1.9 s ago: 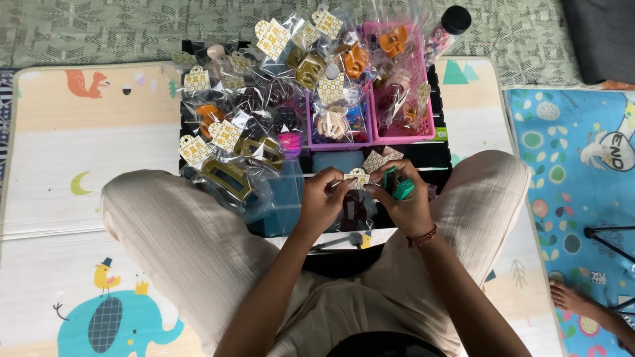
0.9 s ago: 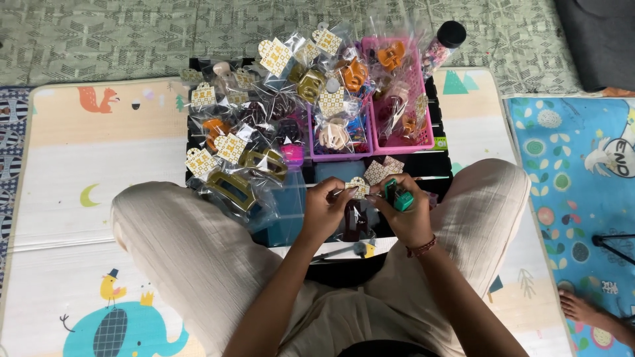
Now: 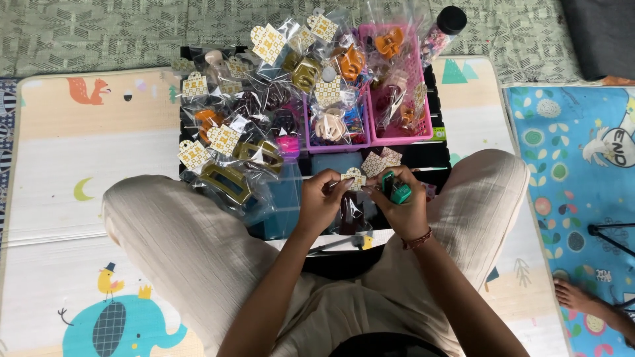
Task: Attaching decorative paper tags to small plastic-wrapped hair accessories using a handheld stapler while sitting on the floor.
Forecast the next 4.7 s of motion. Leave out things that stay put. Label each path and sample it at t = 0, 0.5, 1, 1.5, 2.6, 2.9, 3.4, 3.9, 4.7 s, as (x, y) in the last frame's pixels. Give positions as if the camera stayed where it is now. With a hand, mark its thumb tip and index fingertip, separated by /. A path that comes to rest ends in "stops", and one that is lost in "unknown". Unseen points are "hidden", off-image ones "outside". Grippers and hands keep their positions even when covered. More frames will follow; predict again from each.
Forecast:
green stapler: (397, 188) (399, 186) (391, 189) (379, 193) (377, 193) (376, 192) (375, 192) (375, 191) (421, 169)
right hand: (366, 188)/(380, 181) (365, 186)/(381, 179) (377, 196)/(379, 172) (358, 207)/(365, 181) (355, 202)/(364, 184) (355, 200)/(364, 184) (355, 199)/(364, 183) (357, 197)/(364, 183) (401, 174)/(412, 149)

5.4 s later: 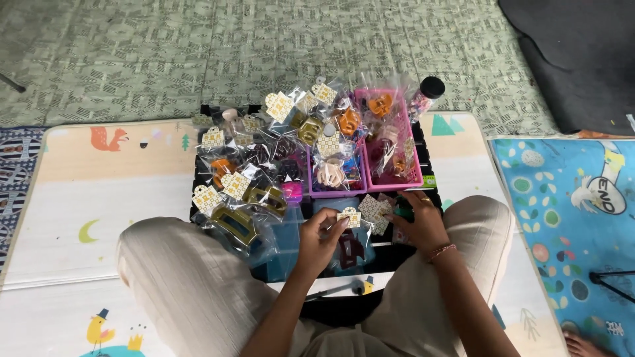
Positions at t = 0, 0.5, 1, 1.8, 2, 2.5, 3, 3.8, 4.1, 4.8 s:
green stapler: (402, 211) (403, 206) (402, 204) (416, 209) stops
bagged long maroon hair clip with tag: (350, 241) (350, 240) (349, 241) (343, 234) (342, 233) (347, 226) (361, 215) (345, 212) stops
left hand: (346, 219)/(342, 223) (347, 221)/(341, 225) (345, 220)/(340, 223) (338, 218)/(333, 219) (336, 217)/(332, 217) (344, 223)/(336, 211) (360, 237)/(352, 222) (347, 226)/(344, 215) (345, 225)/(344, 208) (343, 223)/(335, 206)
right hand: (388, 219)/(398, 194) (388, 215)/(402, 193) (389, 207)/(401, 192) (362, 243)/(370, 213) (349, 258)/(362, 214) (353, 248)/(361, 221) (361, 240)/(372, 219) (365, 234)/(369, 213) (369, 232)/(372, 211) (373, 230)/(379, 209)

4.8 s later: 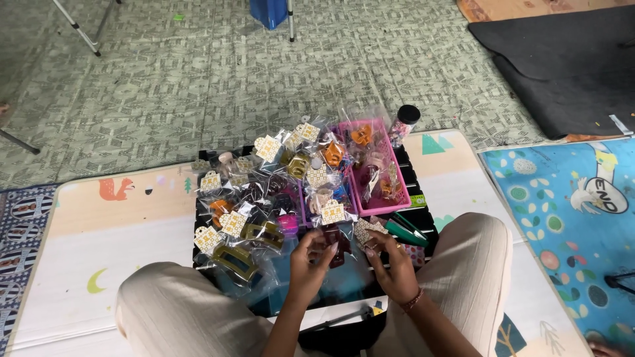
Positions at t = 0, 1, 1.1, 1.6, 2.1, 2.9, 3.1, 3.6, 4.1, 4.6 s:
bagged long maroon hair clip with tag: (334, 236) (328, 233) (328, 234) (340, 238) (339, 240) (346, 245) (349, 250) (349, 249) (349, 248) (351, 243)
left hand: (336, 250)/(328, 234) (333, 247)/(326, 238) (333, 247)/(327, 238) (342, 254)/(334, 239) (343, 253)/(335, 244) (345, 259)/(328, 232) (348, 263)/(333, 232) (348, 265)/(337, 230) (346, 262)/(335, 230) (346, 260)/(333, 226)
right hand: (367, 254)/(370, 232) (366, 250)/(370, 230) (366, 250)/(370, 230) (362, 250)/(364, 230) (363, 249)/(359, 232) (375, 238)/(370, 224) (378, 233)/(369, 224) (362, 238)/(365, 244) (361, 237)/(362, 228) (348, 256)/(363, 223)

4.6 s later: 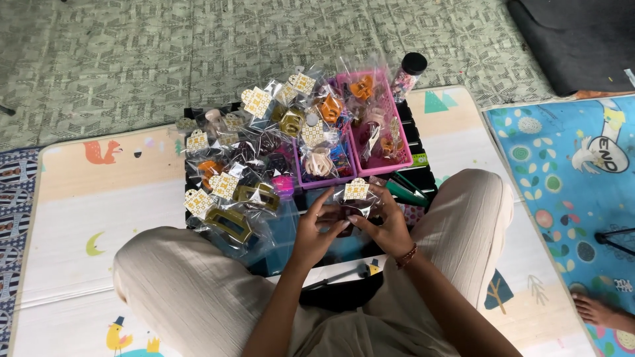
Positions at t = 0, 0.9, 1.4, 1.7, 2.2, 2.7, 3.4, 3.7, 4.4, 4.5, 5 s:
bagged long maroon hair clip with tag: (352, 206) (463, 143) (441, 105) (434, 102) (415, 109) (421, 107) (420, 100) (398, 118) (368, 138) stops
bagged small maroon hair clip: (370, 130) (370, 130) (370, 130) (370, 130) (370, 130) (375, 130) (382, 130) (379, 126) (346, 233) (346, 237) (336, 244)
left hand: (347, 223)/(333, 188) (397, 164)/(413, 128) (400, 174)/(392, 146) (411, 190)/(407, 157) (412, 186)/(412, 171) (367, 146)/(380, 107) (368, 128)/(372, 129) (367, 133)/(370, 130) (336, 223)/(342, 200) (333, 228)/(336, 203) (319, 231)/(310, 207)
right hand: (349, 219)/(365, 185) (454, 145)/(485, 145) (437, 107)/(462, 106) (435, 109)/(460, 105) (424, 118)/(428, 115) (429, 119)/(432, 122) (421, 114)/(435, 109) (392, 132)/(405, 115) (395, 134)/(394, 118) (407, 123)/(408, 109) (338, 232)/(335, 212)

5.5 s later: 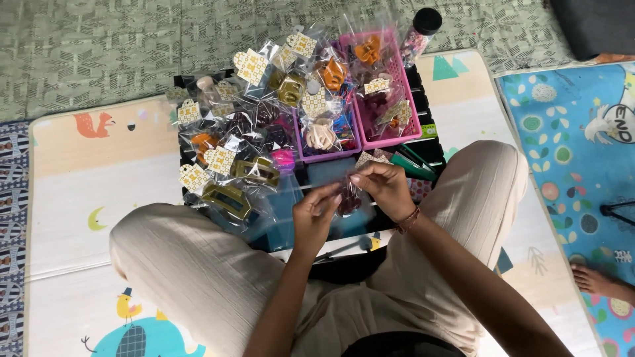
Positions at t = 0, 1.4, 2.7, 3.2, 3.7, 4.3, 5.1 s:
bagged small maroon hair clip: (346, 198) (298, 195) (310, 199) (326, 199) (335, 198) (333, 205) (331, 197)
left hand: (339, 197)/(337, 183) (268, 181)/(282, 184) (285, 181)/(297, 181) (309, 184)/(317, 182) (312, 184)/(321, 181) (319, 186)/(318, 182) (313, 185)/(320, 177)
right hand: (351, 177)/(354, 181) (329, 205)/(332, 184) (332, 181)/(327, 172) (337, 182)/(333, 182) (341, 173)/(347, 179) (345, 177)/(341, 170) (345, 180)/(338, 174)

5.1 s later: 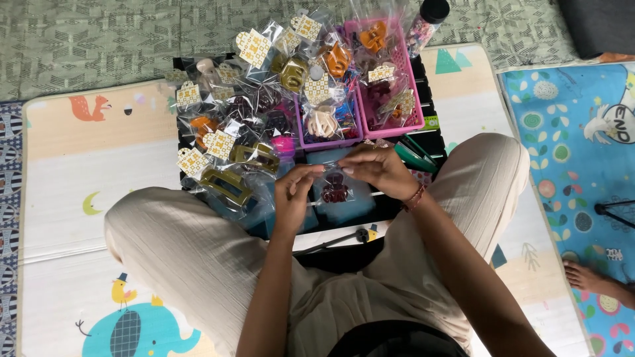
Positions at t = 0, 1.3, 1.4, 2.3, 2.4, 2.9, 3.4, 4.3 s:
bagged small maroon hair clip: (334, 187) (329, 185) (328, 186) (331, 185) (331, 186) (336, 190) (336, 200) (330, 201)
gold patterned paper tag: hidden (376, 157) (376, 157) (386, 149) (386, 150) (364, 154) (358, 153) (342, 170)
left hand: (316, 174)/(323, 167) (324, 174)/(321, 171) (324, 175)/(321, 171) (323, 177)/(321, 173) (324, 178)/(322, 173) (334, 181)/(332, 176) (337, 185)/(335, 184) (332, 184)/(332, 183)
right hand: (349, 170)/(342, 164) (383, 149)/(385, 145) (390, 153)/(397, 146) (390, 155)/(397, 156) (390, 156)/(396, 159) (367, 161)/(370, 160) (352, 164)/(364, 157) (348, 166)/(355, 166)

